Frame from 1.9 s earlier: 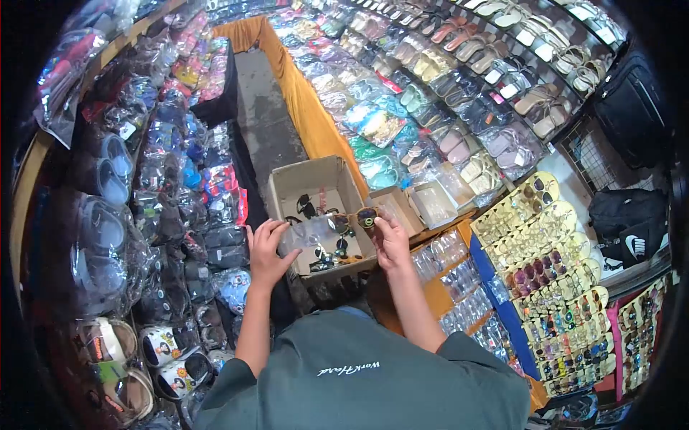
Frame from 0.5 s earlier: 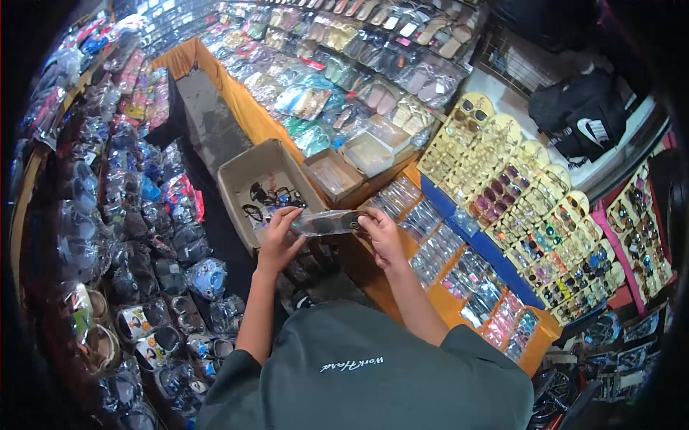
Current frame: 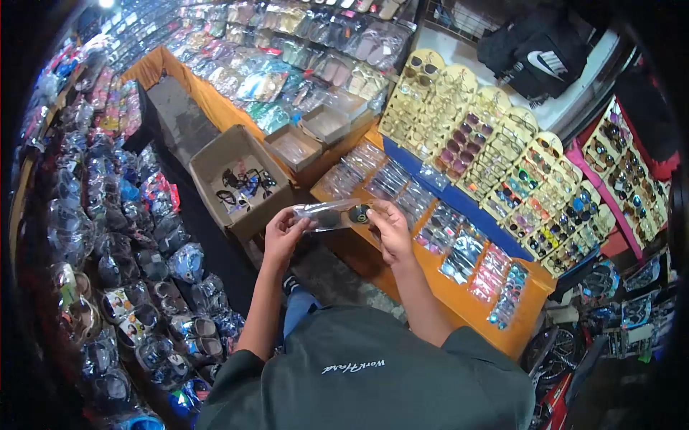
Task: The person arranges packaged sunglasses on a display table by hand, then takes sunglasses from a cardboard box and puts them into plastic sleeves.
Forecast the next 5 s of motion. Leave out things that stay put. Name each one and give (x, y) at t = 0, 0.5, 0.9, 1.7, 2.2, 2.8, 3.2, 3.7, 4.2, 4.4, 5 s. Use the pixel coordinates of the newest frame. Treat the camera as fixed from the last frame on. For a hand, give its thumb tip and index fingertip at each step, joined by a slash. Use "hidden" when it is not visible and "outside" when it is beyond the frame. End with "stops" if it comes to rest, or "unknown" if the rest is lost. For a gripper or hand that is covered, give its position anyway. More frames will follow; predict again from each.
dark round-lens sunglasses: (341, 216) (364, 217) (372, 199) (389, 227) (426, 261) (480, 301) (492, 296) (516, 301) (523, 315) (507, 323) (495, 328)
clear plastic sleeve: (329, 216) (363, 217) (371, 199) (389, 227) (426, 261) (479, 300) (492, 296) (516, 301) (523, 315) (507, 323) (495, 328)
left hand: (306, 221)/(304, 209) (342, 215)/(339, 203) (356, 199)/(346, 194) (365, 212)/(369, 204) (407, 237)/(406, 239) (465, 285)/(465, 284) (475, 280)/(475, 277) (507, 291)/(506, 289) (518, 307)/(515, 305) (503, 317)/(499, 313) (490, 320)/(488, 312)
right hand: (370, 211)/(369, 204) (391, 219)/(394, 212) (405, 207)/(403, 204) (411, 242)/(417, 238) (447, 273)/(450, 268) (494, 313)/(496, 310) (505, 310)/(508, 307) (525, 313)/(526, 313) (528, 325)/(528, 325) (515, 329)/(514, 327) (504, 334)/(501, 332)

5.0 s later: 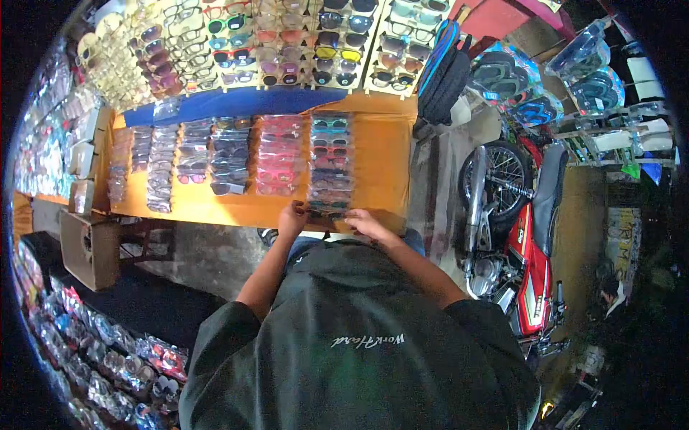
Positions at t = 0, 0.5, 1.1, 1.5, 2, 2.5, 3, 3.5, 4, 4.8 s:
dark round-lens sunglasses: (325, 217) (329, 210) (329, 212) (329, 214) (329, 215) (333, 208) stops
clear plastic sleeve: (325, 217) (329, 210) (329, 212) (329, 214) (329, 215) (333, 208) stops
left hand: (308, 213)/(300, 203) (311, 215)/(304, 198) (314, 212)/(308, 199) (314, 210)/(308, 195) (311, 216)/(309, 205) (312, 218)/(308, 205) (311, 218)/(307, 204) (310, 216)/(305, 199) (313, 198)/(303, 186) (315, 182)/(306, 178)
right hand: (342, 220)/(343, 215) (341, 217)/(352, 204) (344, 218)/(350, 206) (345, 215)/(353, 204) (347, 220)/(354, 212) (347, 218)/(354, 207) (346, 220)/(355, 206) (347, 221)/(357, 205) (355, 208)/(361, 195) (348, 201)/(356, 186)

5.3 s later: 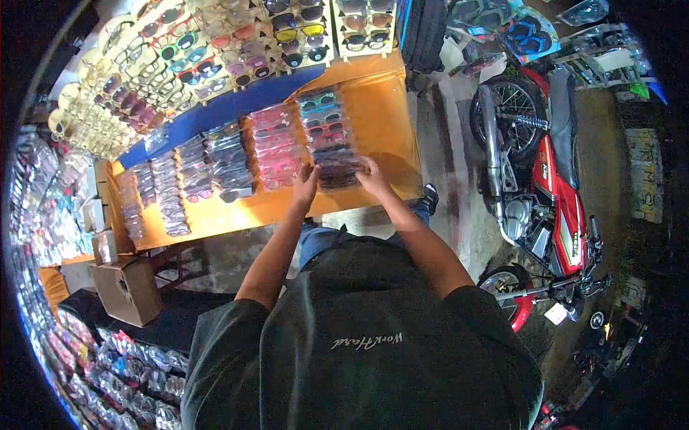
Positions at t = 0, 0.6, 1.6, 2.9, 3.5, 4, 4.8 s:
left hand: (318, 166)/(309, 162) (321, 169)/(314, 160) (318, 153)/(304, 147) (314, 144)/(305, 140) (314, 176)/(312, 173) (322, 185)/(320, 187) (322, 190)/(318, 186)
right hand: (355, 172)/(359, 156) (356, 174)/(360, 158) (355, 154)/(360, 137) (352, 152)/(353, 136) (363, 185)/(367, 168) (353, 187)/(362, 168) (358, 188)/(367, 168)

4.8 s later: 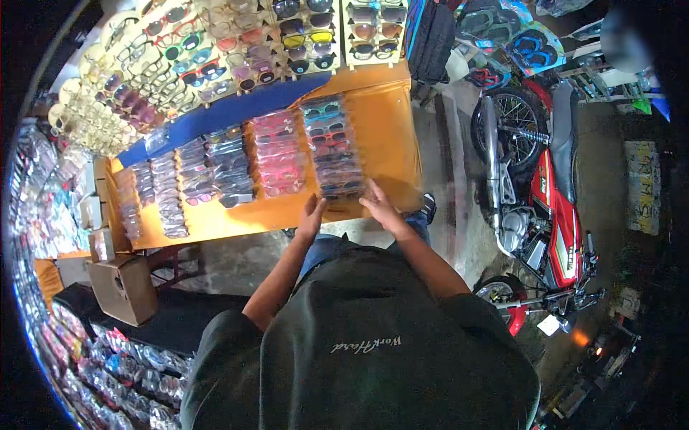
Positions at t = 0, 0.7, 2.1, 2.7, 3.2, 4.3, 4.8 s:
clear plastic sleeve: hidden hidden hidden hidden hidden (71, 201) (67, 241)
left hand: (323, 200)/(319, 195) (263, 252)/(262, 248) (143, 331)/(144, 329) (112, 329)/(114, 327) (109, 326)/(111, 323) (108, 325)/(110, 322) (88, 303)/(88, 300)
right hand: (359, 199)/(369, 179) (327, 173)/(325, 149) (113, 255)/(111, 251) (79, 202)/(80, 196) (87, 190)/(89, 185) (74, 195)/(73, 192) (64, 235)/(62, 230)

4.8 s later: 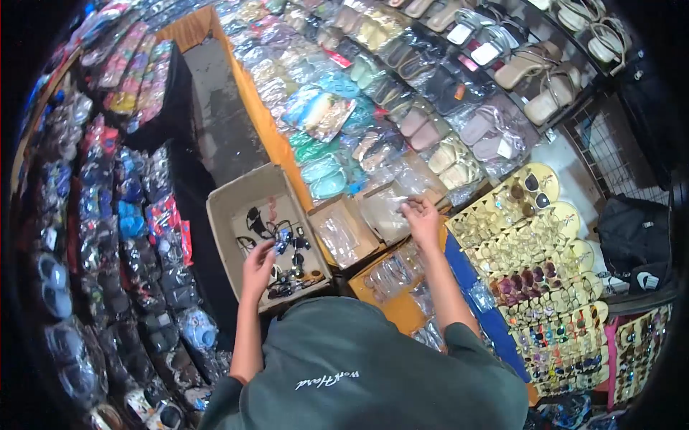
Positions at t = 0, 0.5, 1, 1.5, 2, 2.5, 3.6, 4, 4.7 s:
clear plastic sleeve: (388, 209) (304, 248) (265, 267) (256, 265) (254, 257) (248, 247) (222, 271) (227, 286) (236, 308)
left hand: (273, 253)/(272, 243) (268, 249)/(276, 243) (270, 286)/(254, 259) (260, 282)/(240, 256) (254, 272)/(237, 245) (248, 268)/(228, 236) (224, 286)/(205, 270) unknown
right hand: (403, 207)/(406, 198) (330, 229)/(334, 222) (277, 248)/(280, 238) (281, 247)/(276, 245) (277, 241)/(270, 239) (266, 241)/(263, 231) (281, 265)/(281, 262) (299, 282)/(302, 280) (281, 265)/(276, 262)

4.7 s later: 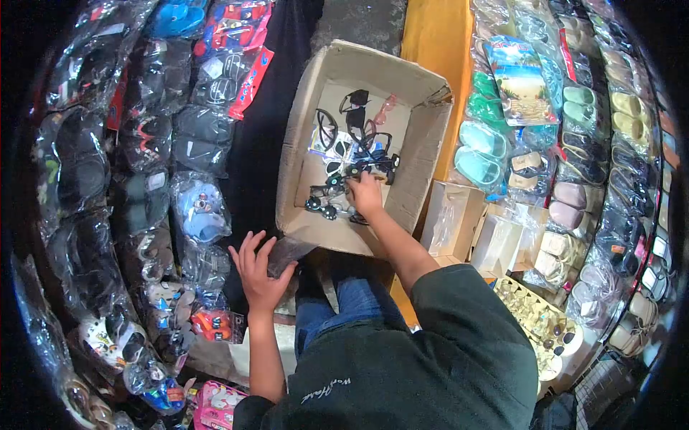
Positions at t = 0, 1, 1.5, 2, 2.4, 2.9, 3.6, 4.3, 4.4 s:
clear plastic sleeve: (289, 253) (297, 254) (299, 266) (287, 276) (308, 263) (356, 294) (461, 328) (435, 371) (427, 378)
thin-framed clear-lens glasses: hidden hidden hidden (364, 202) (398, 215) (450, 274) (474, 312) (441, 371) (430, 379)
left hand: (291, 265)/(274, 241) (302, 264)/(286, 240) (302, 277)/(287, 255) (290, 287)/(272, 266) (300, 280)/(284, 254) (341, 306)/(334, 286) (428, 346)/(474, 342) (408, 376)/(413, 359) (399, 384)/(404, 368)
right hand: (355, 192)/(350, 182) (365, 190)/(366, 187) (361, 205)/(364, 204) (375, 209)/(379, 204) (432, 224)/(435, 210) (487, 278)/(494, 263) (503, 315)/(512, 301) (475, 372)/(484, 364) (466, 379)/(473, 373)

